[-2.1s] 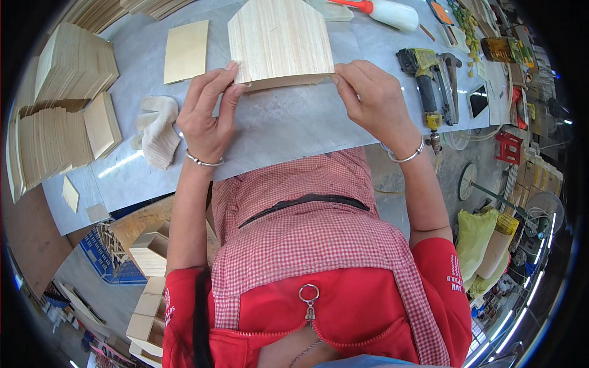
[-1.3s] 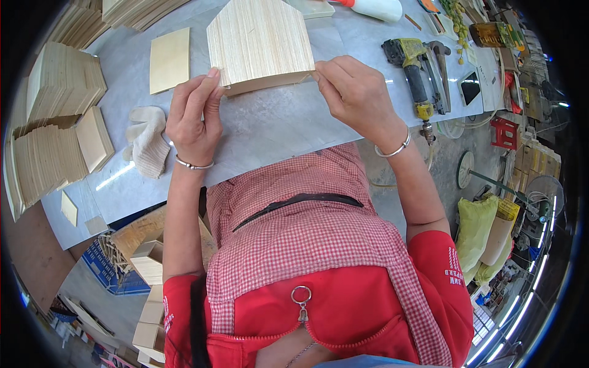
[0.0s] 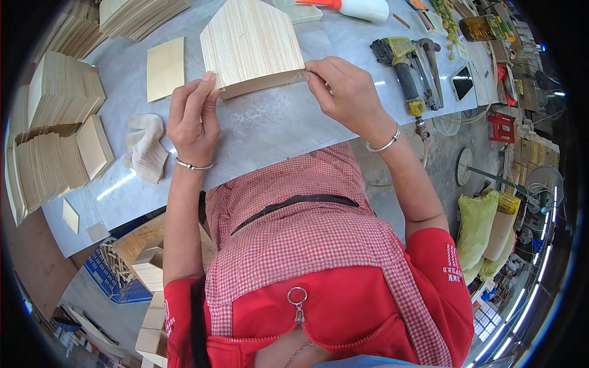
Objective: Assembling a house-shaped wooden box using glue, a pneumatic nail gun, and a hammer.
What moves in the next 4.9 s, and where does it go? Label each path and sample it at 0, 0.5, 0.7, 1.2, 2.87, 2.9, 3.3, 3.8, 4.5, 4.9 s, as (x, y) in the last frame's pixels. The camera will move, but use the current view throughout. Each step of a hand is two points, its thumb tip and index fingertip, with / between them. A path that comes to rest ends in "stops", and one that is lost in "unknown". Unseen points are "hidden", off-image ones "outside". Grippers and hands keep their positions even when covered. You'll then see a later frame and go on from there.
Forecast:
house-shaped wooden box: (251, 46) (252, 47) (253, 47) (252, 46) (246, 45) (245, 46) (243, 44) (235, 37) (247, 47) (239, 68)
yellow pneumatic nail gun: (403, 70) (403, 69) (402, 66) (408, 81) (334, 74) (333, 74) (328, 71) (280, 73) (345, 81) (363, 71)
left hand: (214, 89)/(213, 77) (214, 88)/(212, 77) (215, 87)/(213, 76) (218, 88)/(215, 74) (224, 87)/(220, 71) (225, 87)/(221, 71) (217, 91)/(221, 75) (215, 98)/(221, 73) (201, 68)/(202, 43) (225, 95)/(199, 68)
right hand: (312, 77)/(311, 69) (402, 93)/(419, 71) (401, 87)/(417, 64) (403, 114)/(406, 108) (327, 119)/(341, 116) (328, 119)/(341, 116) (319, 124)/(336, 114) (283, 128)/(302, 109) (338, 131)/(350, 118) (357, 100)/(375, 107)

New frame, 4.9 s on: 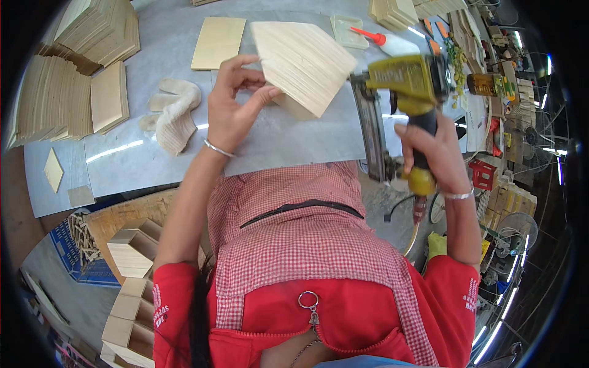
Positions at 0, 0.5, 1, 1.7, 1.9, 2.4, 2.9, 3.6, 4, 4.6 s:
house-shaped wooden box: (302, 68) (291, 77) (288, 75) (289, 74) (287, 74) (284, 71) (282, 68) (292, 73) (310, 92) (298, 70)
yellow pneumatic nail gun: (410, 106) (411, 120) (395, 135) (391, 136) (386, 136) (372, 131) (366, 127) (428, 113) (410, 102) (415, 116)
left hand: (274, 88)/(258, 54) (274, 112)/(274, 99) (274, 110)/(275, 98) (277, 110)/(279, 98) (276, 110)/(278, 98) (270, 107)/(277, 94) (271, 107)/(279, 96) (250, 109)/(245, 90) (268, 66)/(272, 82) (302, 31)/(295, 28)
right hand: (399, 126)/(407, 135) (397, 147)/(398, 142) (382, 171)/(379, 155) (377, 175)/(376, 156) (378, 176)/(378, 156) (364, 177)/(367, 163) (357, 174)/(362, 163) (417, 128)/(424, 128) (401, 115)/(421, 103) (323, 110)/(320, 93)

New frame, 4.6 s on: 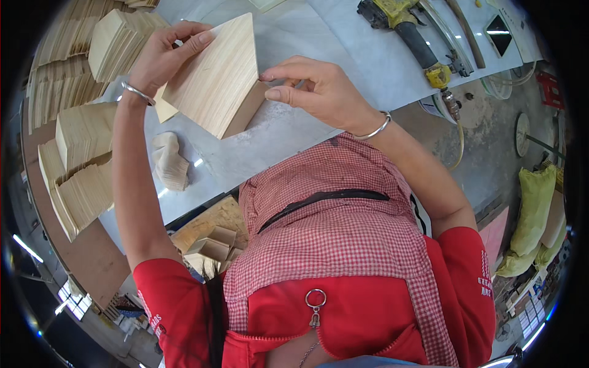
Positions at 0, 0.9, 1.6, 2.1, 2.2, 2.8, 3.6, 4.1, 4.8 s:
house-shaped wooden box: (219, 79) (219, 68) (218, 66) (212, 72) (213, 71) (212, 71) (221, 64) stops
yellow pneumatic nail gun: (412, 35) (412, 35) (407, 29) (384, 37) (351, 56) (312, 72) (409, 14) (421, 38) (421, 38)
left hand: (209, 36)/(210, 34) (240, 99)/(235, 85) (244, 97)/(239, 82) (250, 94)/(244, 80) (252, 93)/(245, 79) (256, 92)/(246, 78) (245, 100)/(240, 84) (234, 105)/(230, 91) (231, 105)/(227, 92)
right hand: (273, 97)/(265, 78) (263, 87)/(258, 76) (410, 52)/(426, 22) (397, 85)/(400, 67) (366, 111)/(380, 94) (331, 123)/(354, 103) (407, 29)/(425, 12) (251, 98)/(251, 79) (248, 87)/(255, 84)

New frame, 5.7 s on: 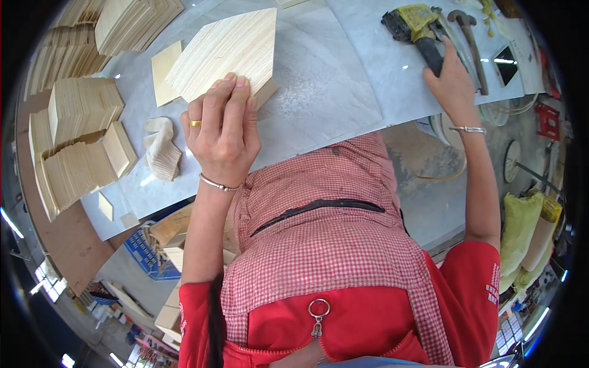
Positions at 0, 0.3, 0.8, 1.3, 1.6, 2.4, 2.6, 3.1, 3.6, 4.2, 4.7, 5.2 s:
house-shaped wooden box: (228, 55) (227, 58) (227, 58) (228, 65) (229, 70) (224, 71) (224, 72) (222, 79) (222, 79) (220, 74) (240, 77) (251, 71)
yellow pneumatic nail gun: (424, 43) (447, 35) (370, 59) (365, 62) (361, 73) (311, 107) (307, 108) (450, 57) (445, 32) (416, 42) stops
left hand: (246, 96)/(243, 81) (254, 96)/(247, 81) (261, 92)/(255, 76) unknown
right hand: (425, 66)/(442, 37) (443, 59)/(449, 43) (364, 126)/(370, 104) (358, 130)/(374, 115) (351, 137)/(369, 118) (300, 181)/(330, 152) (304, 184)/(334, 155) (437, 78)/(453, 79) (432, 50)/(458, 38) (314, 9)/(299, 21) (326, 10)/(305, 16) (327, 13)/(293, 23)

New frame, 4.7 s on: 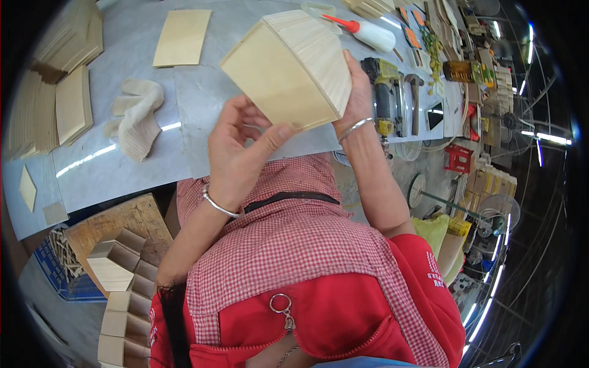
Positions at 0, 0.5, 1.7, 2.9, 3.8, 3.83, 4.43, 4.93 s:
house-shaped wooden box: (287, 72) (314, 73) (268, 67) (285, 60) (278, 62) stops
claw hammer: (415, 98) (415, 98) (415, 98) (391, 105) (287, 112) (289, 111) (301, 115) (310, 72)
left hand: (289, 125)/(255, 94) (316, 137)/(303, 109) (247, 33)/(234, 23) (266, 39)/(261, 15) (245, 50)/(247, 41) stops
right hand: (345, 51)/(325, 47) (350, 55)/(318, 49) (323, 113)/(333, 89) (388, 145)/(383, 132) (310, 157)/(312, 124) (312, 160)/(314, 126) (324, 156)/(327, 123) (322, 118)/(329, 89)

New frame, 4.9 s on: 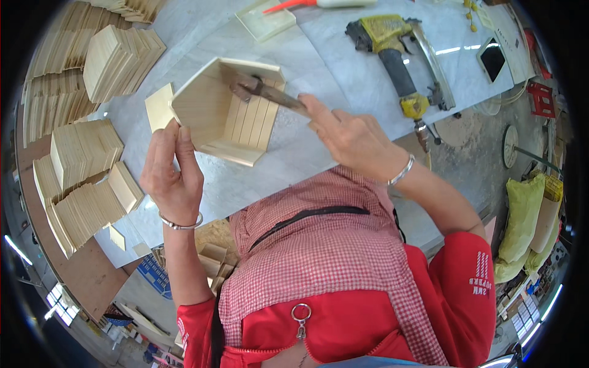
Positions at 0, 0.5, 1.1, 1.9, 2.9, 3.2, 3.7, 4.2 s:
house-shaped wooden box: (226, 110) (224, 111) (221, 110) (224, 109) (231, 108) (207, 120) (228, 133) (243, 119)
claw hammer: (269, 94) (296, 106) (286, 156) (274, 158) (449, 30) (451, 36) (448, 32) (447, 31)
left hand: (184, 129)/(181, 121) (181, 131)/(179, 125) (179, 130)/(177, 125) (180, 130)/(179, 123) (250, 165)/(235, 142) (206, 148)/(200, 138) (163, 145)/(171, 128) (166, 136)/(177, 116)
right hand: (318, 130)/(306, 96) (339, 145)/(333, 111) (331, 187)/(319, 154) (320, 187)/(309, 154) (456, 80)/(462, 54) (461, 61)/(464, 47) (453, 54)/(460, 45) (452, 44)/(454, 30)

